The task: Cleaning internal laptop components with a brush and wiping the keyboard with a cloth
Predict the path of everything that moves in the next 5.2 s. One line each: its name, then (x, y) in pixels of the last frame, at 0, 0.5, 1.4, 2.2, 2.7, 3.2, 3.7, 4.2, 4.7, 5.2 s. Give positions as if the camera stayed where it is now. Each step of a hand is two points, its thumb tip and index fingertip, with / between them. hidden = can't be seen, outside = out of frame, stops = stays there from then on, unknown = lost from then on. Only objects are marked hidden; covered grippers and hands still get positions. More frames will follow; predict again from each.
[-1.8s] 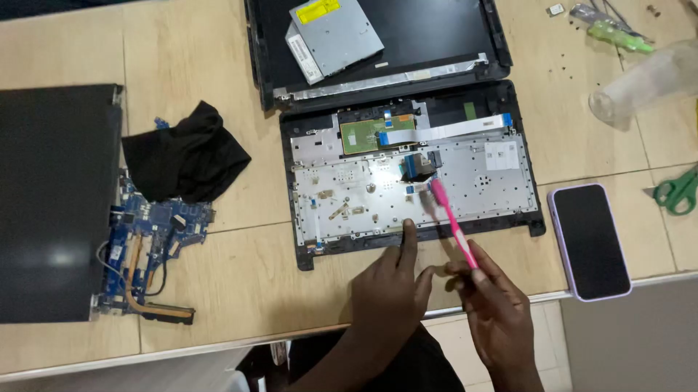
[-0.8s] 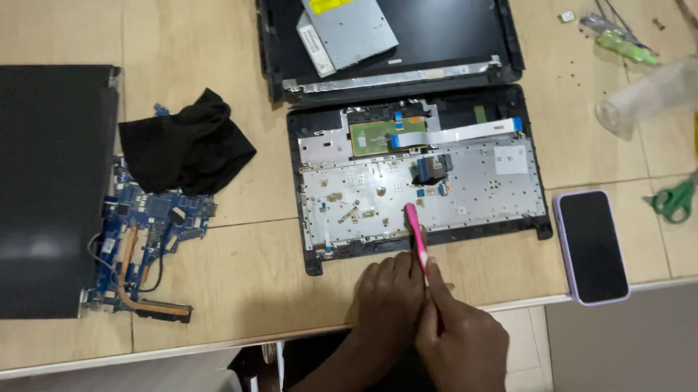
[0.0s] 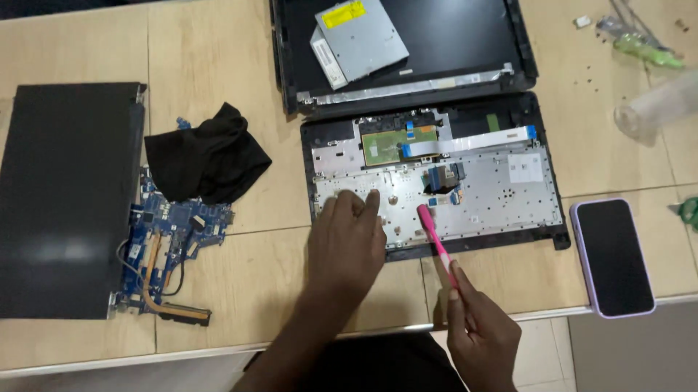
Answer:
pink toothbrush: (438, 246) (433, 248) (488, 208) (417, 141) (425, 134) (418, 147) (421, 147) (421, 145) (427, 139) (427, 147)
left hand: (377, 224)/(374, 192) (378, 238)/(392, 197) (438, 249)/(400, 201) (437, 245)/(398, 198) (440, 244)/(401, 199) (439, 247)/(402, 201) stops
right hand: (455, 294)/(455, 266) (446, 291)/(446, 266) (508, 231)/(515, 222) (421, 123)/(425, 135) (429, 118)/(432, 130) (424, 130)/(429, 141) (424, 129)/(429, 143) (427, 129)/(430, 142) (434, 119)/(436, 133) (433, 129)/(439, 144)

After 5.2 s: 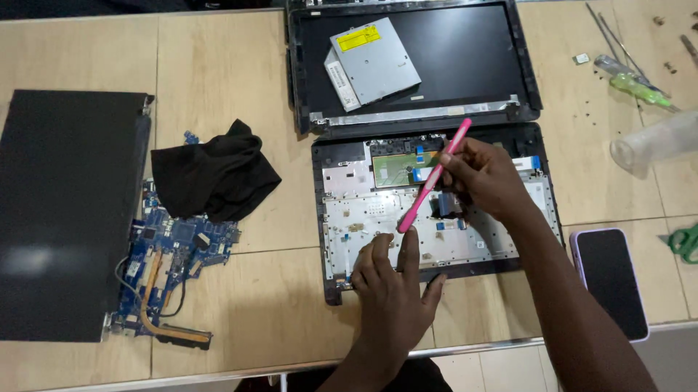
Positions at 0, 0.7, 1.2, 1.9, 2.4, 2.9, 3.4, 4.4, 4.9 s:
pink toothbrush: (435, 175) (460, 162) (489, 193) (460, 243) (463, 255) (465, 260) (485, 285) (575, 261) (601, 283)
left hand: (444, 275)/(410, 232) (442, 270)/(397, 228) (421, 256)/(394, 231) (420, 256)/(406, 236) (418, 255)/(393, 231) (416, 258)/(395, 238) (417, 258)/(413, 224) (269, 313)/(278, 324) unknown
right hand: (442, 158)/(447, 173) (471, 145)/(469, 155) (512, 182)/(507, 190) (477, 248)/(475, 246) (481, 261)/(479, 257) (479, 269)/(478, 266) (506, 308)/(498, 292) (574, 300)/(560, 297) (571, 296)/(552, 310)

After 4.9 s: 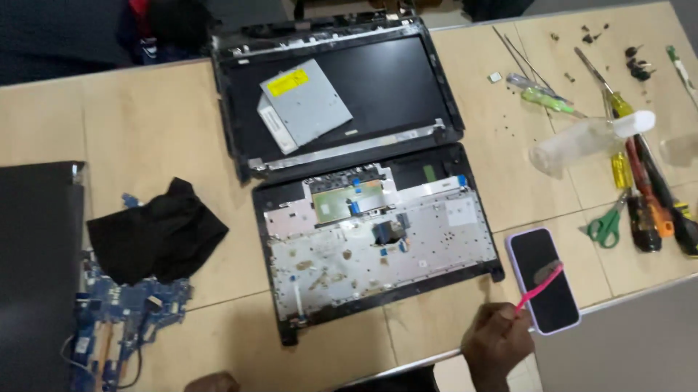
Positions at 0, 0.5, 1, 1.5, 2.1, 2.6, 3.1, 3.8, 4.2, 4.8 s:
pink toothbrush: (534, 292) (511, 282) (506, 204) (499, 176) (494, 203) (509, 202) (501, 180) (498, 186) (499, 187) (494, 184)
white ribbon cable with blue ends: (410, 194) (410, 194) (410, 194) (408, 207) (413, 200) (407, 206) (379, 216) (417, 207) (409, 205) (410, 205)
right hand: (512, 307)/(499, 322) (499, 309)/(475, 306) (487, 225)/(485, 217) (459, 198)/(470, 192) (486, 219)/(484, 212) (490, 217)/(484, 208) (455, 201)/(463, 196) (463, 201)/(462, 206) (466, 195)/(463, 199) (465, 196)/(465, 199)

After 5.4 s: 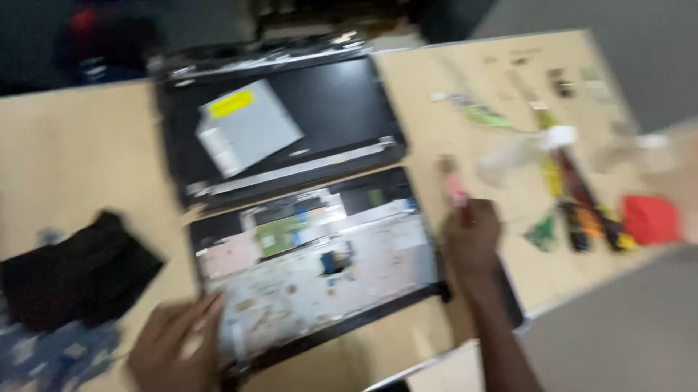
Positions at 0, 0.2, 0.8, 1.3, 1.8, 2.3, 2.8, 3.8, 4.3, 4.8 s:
pink toothbrush: (456, 191) (453, 182) (434, 197) stops
black cloth: (79, 277) (79, 277) (79, 277) (79, 277) (34, 261) (187, 328) (380, 242) (385, 211) (433, 180) (436, 176)
small clear bottle with white cap: (630, 152) (630, 152) (630, 152) (630, 152) (630, 152) (630, 152) (616, 168) (447, 183) (491, 173) (482, 177)
left hand: (220, 306)/(219, 287) (266, 341)/(257, 330) (242, 353)/(243, 332) (126, 294)/(15, 248) (41, 275)/outside (133, 346)/(166, 307) (366, 244)/(362, 233) (373, 201)/(376, 167) (440, 177)/(420, 156) (436, 172)/(421, 146)
right hand: (456, 211)/(455, 207) (447, 195)/(455, 183) (564, 216)/(567, 228) (443, 202)/(447, 194) (487, 183)/(517, 172) unknown

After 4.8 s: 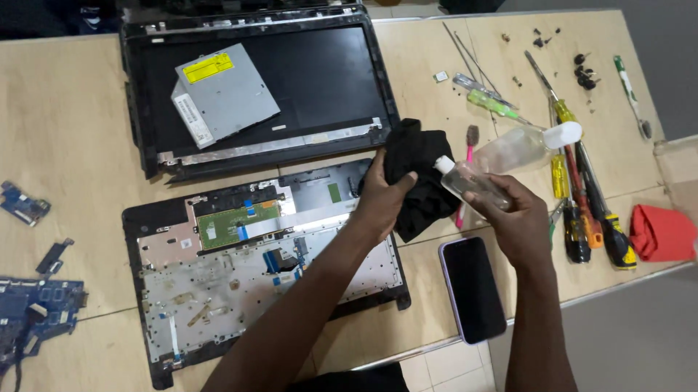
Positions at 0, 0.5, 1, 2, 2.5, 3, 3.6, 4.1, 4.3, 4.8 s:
black cloth: (421, 177) (423, 176) (443, 181) (453, 166) (463, 162) (450, 182) (435, 202) (418, 235) (441, 301) (347, 265)
small clear bottle with white cap: (472, 184) (473, 186) (557, 201) stops
left hand: (421, 174)/(408, 142) (418, 173)/(405, 138) (426, 173)/(412, 139) (445, 169)/(439, 136) (453, 181)/(460, 169) (458, 198)/(456, 200) (421, 188)/(429, 177) (410, 218)/(429, 218) (432, 311)/(431, 305) (321, 331)/(322, 284)
right hand: (468, 196)/(483, 178) (472, 199)/(487, 181) (545, 206)/(568, 198) (461, 168)/(483, 155) (458, 185)/(477, 160) unknown

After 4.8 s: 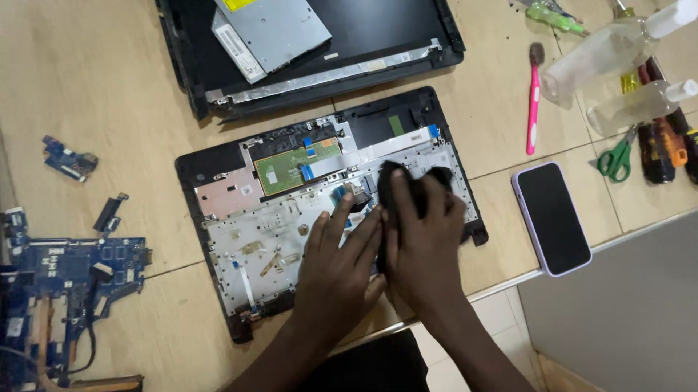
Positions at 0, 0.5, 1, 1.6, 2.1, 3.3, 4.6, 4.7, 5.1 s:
black cloth: (410, 196) (449, 176) (475, 179) (467, 204) (460, 222) (506, 211) (439, 213) (440, 224) (377, 251)
left hand: (387, 272)/(386, 219) (398, 264)/(384, 222) (399, 263)/(388, 223) (404, 262)/(387, 220) (397, 266)/(384, 225) (407, 279)/(411, 247) (350, 305)/(340, 271) (334, 310)/(325, 274) (322, 306)/(320, 275)
right hand: (396, 214)/(402, 172) (436, 211)/(427, 158) (446, 214)/(450, 161) (445, 236)/(435, 188) (433, 241)/(431, 215) (506, 229)/(518, 184) (464, 250)/(428, 209) (434, 261)/(411, 222) (380, 269)/(351, 248)

